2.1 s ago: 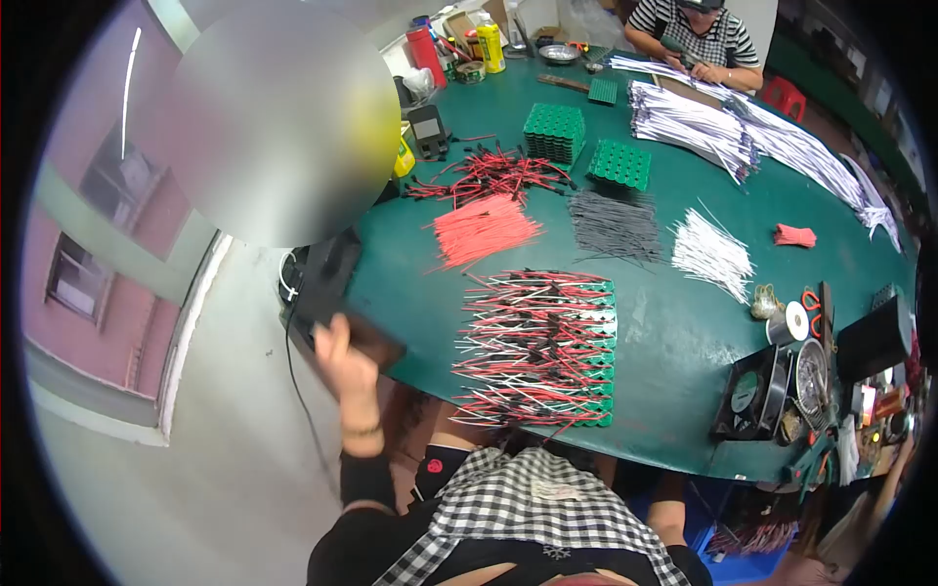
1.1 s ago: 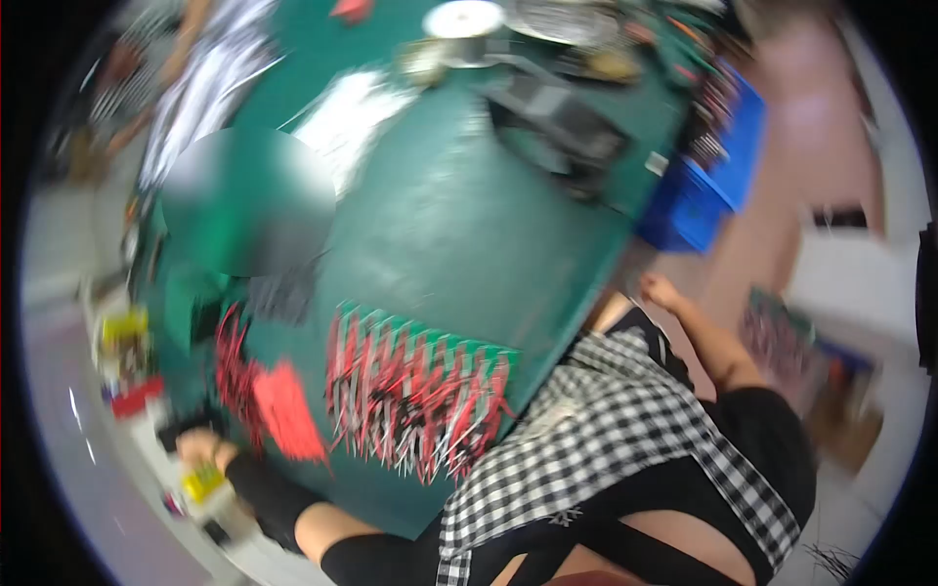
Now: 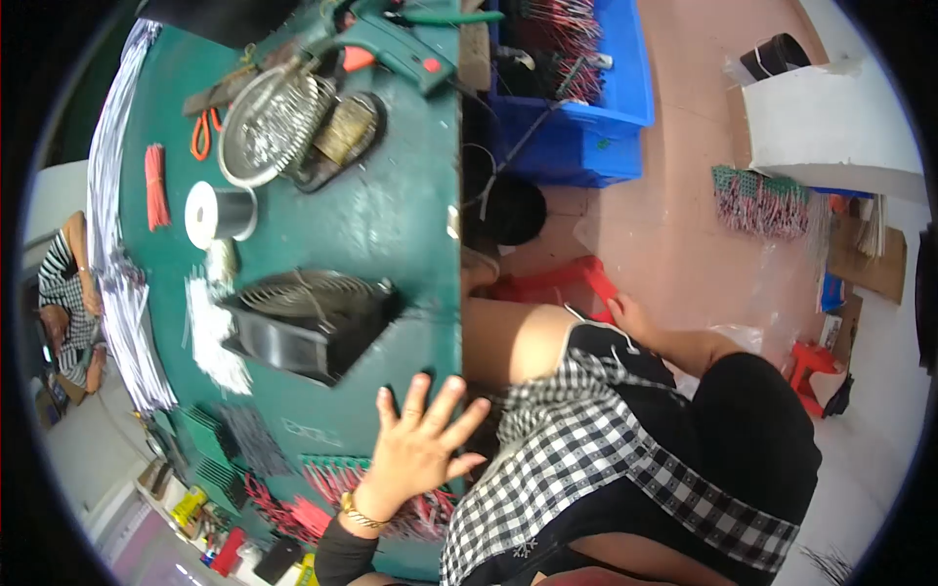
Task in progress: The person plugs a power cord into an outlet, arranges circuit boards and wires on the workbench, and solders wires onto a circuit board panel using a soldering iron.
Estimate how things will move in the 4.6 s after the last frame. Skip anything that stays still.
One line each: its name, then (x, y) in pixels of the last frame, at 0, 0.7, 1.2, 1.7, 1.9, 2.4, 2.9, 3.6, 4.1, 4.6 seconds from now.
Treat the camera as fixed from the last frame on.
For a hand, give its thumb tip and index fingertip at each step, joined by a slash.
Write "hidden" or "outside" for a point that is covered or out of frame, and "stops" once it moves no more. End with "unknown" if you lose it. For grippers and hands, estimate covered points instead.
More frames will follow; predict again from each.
red plastic stool: (564, 290) (583, 328) (573, 323) stops
power cord with white plug: (598, 60) (598, 60) (598, 60) (598, 60) (598, 60) (598, 60) (598, 60) (598, 60) (632, 99) (612, 96)
left hand: (481, 457)/(480, 405) (499, 406)/(492, 402) (452, 404)/(473, 365) (457, 349)/(470, 322) (467, 360)/(478, 335) (473, 406)/(485, 385) (481, 411)/(493, 378) (498, 404)/(505, 394) stops
right hand: (610, 301)/(615, 302) (593, 305)/(593, 301) (500, 284)/(497, 274) (513, 288)/(507, 279) (531, 284)/(522, 274) (500, 292)/(478, 276) (416, 196)/(418, 186) (456, 279)/(446, 267) (576, 106)/(584, 99) (569, 102)/(581, 94)

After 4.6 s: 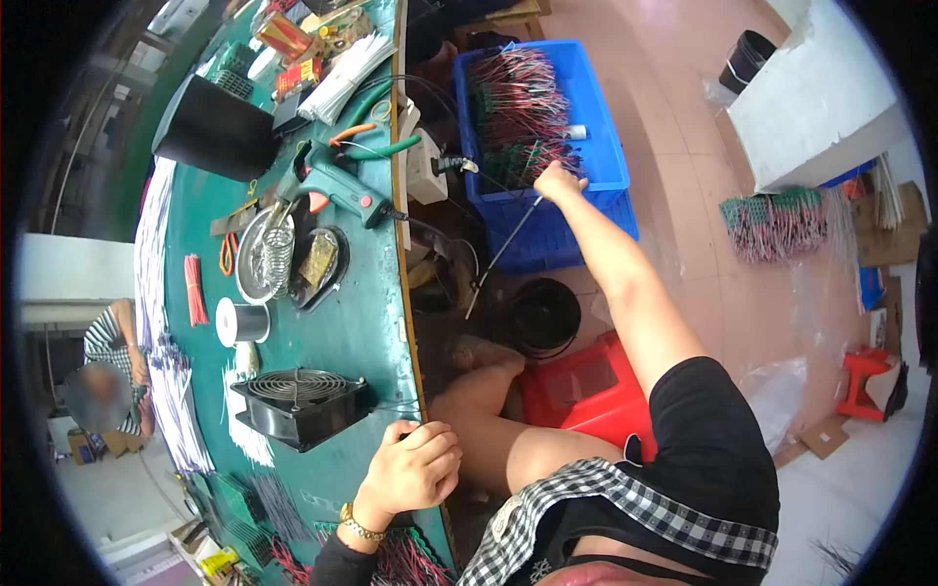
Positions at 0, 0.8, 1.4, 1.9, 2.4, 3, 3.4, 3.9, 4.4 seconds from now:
power cord with white plug: (557, 174) (521, 133) (453, 149) (445, 147) (435, 144) hidden hidden hidden hidden
left hand: (451, 463)/(457, 457) (450, 462)/(457, 454) (452, 460)/(459, 453) (453, 460)/(459, 453) (455, 467)/(459, 458) outside/(479, 579) outside/(448, 576) outside/(429, 580) (343, 557)/(312, 548)
right hand: (546, 179)/(558, 167) (518, 151)/(509, 136) (453, 147)/(446, 144) (445, 146)/(438, 141) (437, 147)/(433, 141) (575, 409)/(585, 401) (542, 379)/(550, 374) (544, 367)/(549, 363) (477, 390)/(470, 396)

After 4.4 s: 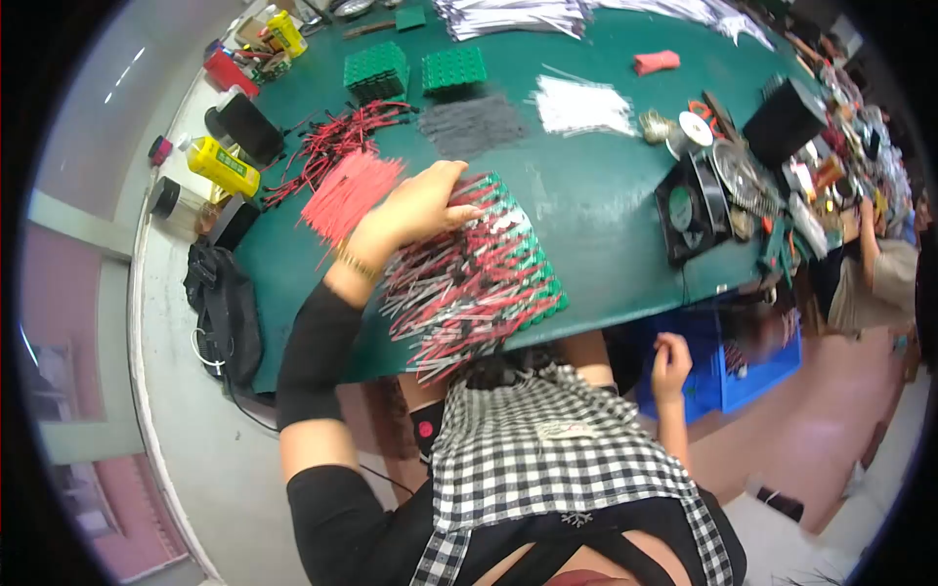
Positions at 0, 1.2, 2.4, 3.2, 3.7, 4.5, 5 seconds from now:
circuit board panel with attached wires: (457, 242) (415, 201) (416, 234) (269, 326) (248, 326) stops
circuit board panel with attached wires: (491, 311) (477, 317) (426, 271) (284, 343) (259, 343) stops
bare green circuit board panel: hidden hidden hidden hidden (426, 46) (456, 55) (525, 269)
bare green circuit board panel: hidden hidden hidden hidden (427, 49) (463, 71) (527, 215)
left hand: (467, 217)/(462, 173) (377, 155)/(390, 147) (409, 238)/(402, 186) (317, 337)/(306, 306) (408, 133)/(400, 67) (453, 118)/(445, 33) (522, 330)/(519, 228)
right hand: (660, 347)/(655, 342) (531, 267)/(510, 241) (435, 171)/(429, 117) (544, 283)/(539, 267) (538, 282)/(535, 273) (544, 273)/(541, 268) (595, 271)/(582, 255)

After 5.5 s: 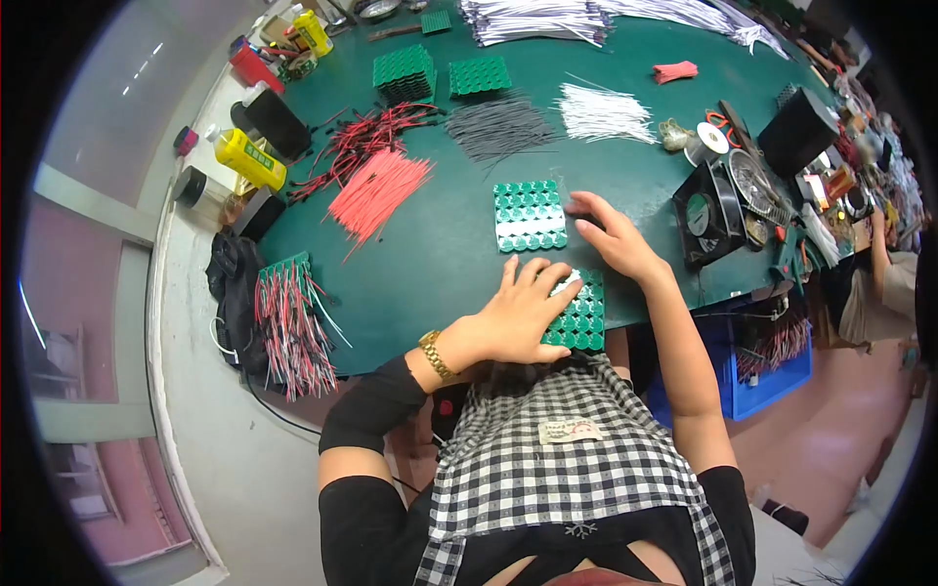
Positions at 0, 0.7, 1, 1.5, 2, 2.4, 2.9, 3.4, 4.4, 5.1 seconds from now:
bare green circuit board panel: (569, 309) (543, 266) (541, 271) (546, 289) stops
pile of red wires: (377, 192) (377, 192) (372, 184) (392, 193) (401, 196) (407, 193) (404, 196) stops
small bunch of red wires: hidden hidden hidden hidden hidden hidden hidden (344, 171) (379, 147) (406, 220)
green soldering gun: (791, 252) (791, 252) (791, 252) (791, 252) (791, 252) (791, 252) (791, 252) (791, 252) (793, 239) (814, 242)
left hand: (562, 353)/(577, 285) (531, 296)/(528, 236) (401, 185)/(366, 167) (419, 199)/(384, 173) (432, 221)/(396, 176) (422, 209)/(389, 179) (420, 203)/(408, 195) (356, 151)/(348, 147) (375, 156)/(373, 160) (433, 246)/(428, 241)
right hand: (577, 233)/(573, 189) (539, 222)/(526, 189) (502, 242)/(497, 193) (505, 258)/(504, 209) (509, 256)/(509, 207) (697, 254)/(693, 236) (677, 288)/(673, 275) (594, 244)/(583, 235) (791, 249)/(798, 254) (805, 260)/(812, 262)

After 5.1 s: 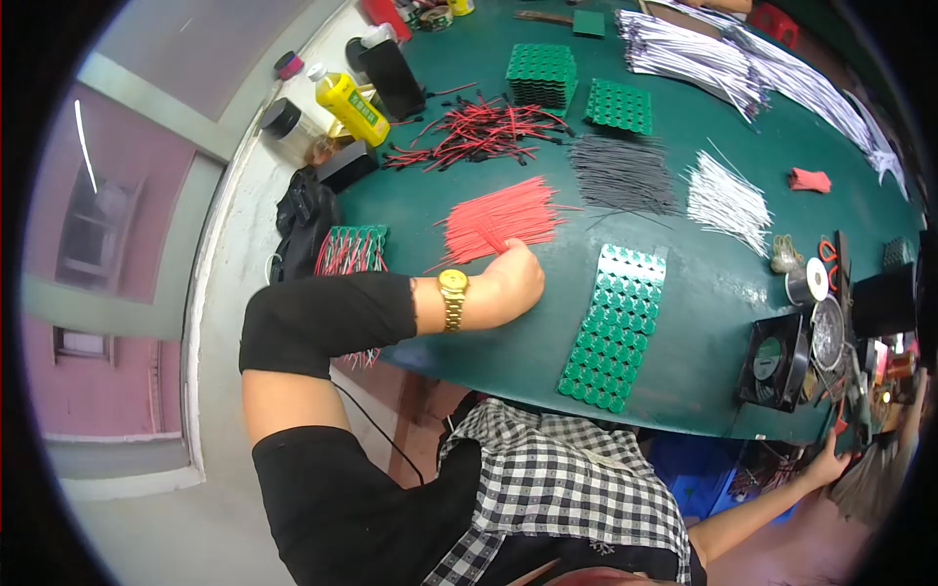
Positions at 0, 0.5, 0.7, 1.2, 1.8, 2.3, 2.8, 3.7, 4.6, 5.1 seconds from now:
small bunch of red wires: (498, 243) (540, 244) (529, 222) (592, 219) (580, 226) (595, 234) (584, 231) (588, 234) (590, 228) (587, 240)
green soldering gun: (850, 422) (787, 483) (751, 383) (726, 328) (703, 295) (709, 294) (668, 362) (671, 353) (699, 338) (679, 376)
left hand: (515, 281)/(512, 273) (551, 267)/(539, 263) (540, 239)/(530, 233) (590, 229)/(592, 216) (583, 233)/(581, 228) (594, 241)/(592, 236) (590, 241)/(589, 238) (589, 241)/(590, 236) (591, 226)/(590, 224) (587, 244)/(588, 237)
right hand: (835, 432)/(839, 435) (750, 475)/(775, 446) (706, 416)/(719, 371) (677, 340)/(690, 315) (656, 319)/(670, 297) (665, 316)/(674, 293) (630, 376)/(634, 362) (632, 371)/(634, 359) (655, 352)/(669, 325) (637, 385)/(643, 372)

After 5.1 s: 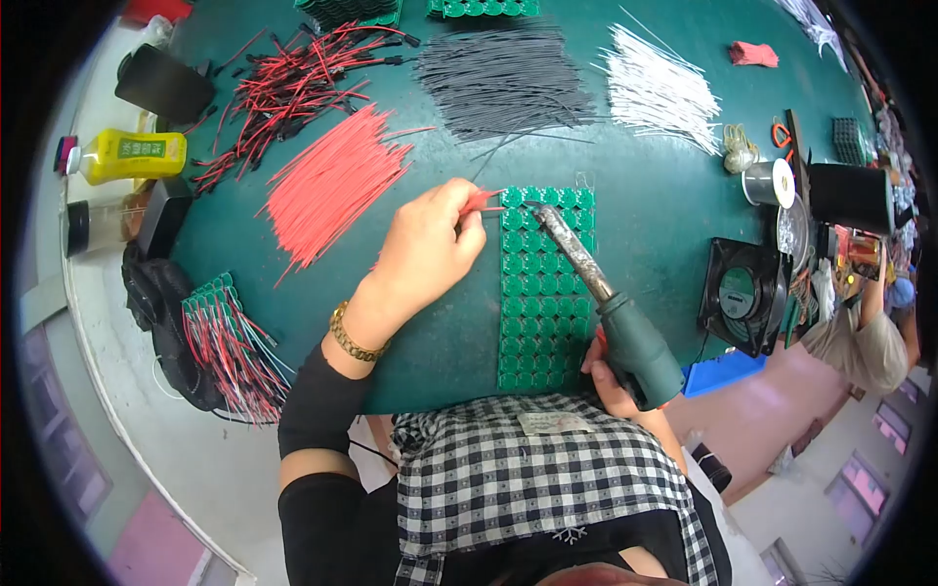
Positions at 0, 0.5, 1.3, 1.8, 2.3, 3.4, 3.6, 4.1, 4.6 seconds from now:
small bunch of red wires: (473, 204) (467, 208) (469, 208) (471, 206) (462, 232) (474, 238) (475, 237) (447, 218) (480, 262)
green soldering gun: (638, 349) (633, 340) (637, 341) (638, 336) (631, 359) (638, 360) (642, 354) (635, 382) (623, 375)
left hand: (476, 210)/(474, 200) (482, 216)/(474, 209) (480, 213)/(474, 208) (482, 213)/(474, 207) (466, 228)/(468, 209) (486, 242)/(480, 239) (487, 242)/(480, 239) (456, 232)/(463, 217) (484, 266)/(478, 260)
right hand: (588, 365)/(591, 349) (582, 362)/(585, 351) (584, 364)/(590, 325) (588, 361)/(594, 339) (584, 380)/(589, 367) (583, 378)/(585, 369) (592, 374)/(591, 362) (581, 399)/(586, 366) (575, 396)/(581, 361)

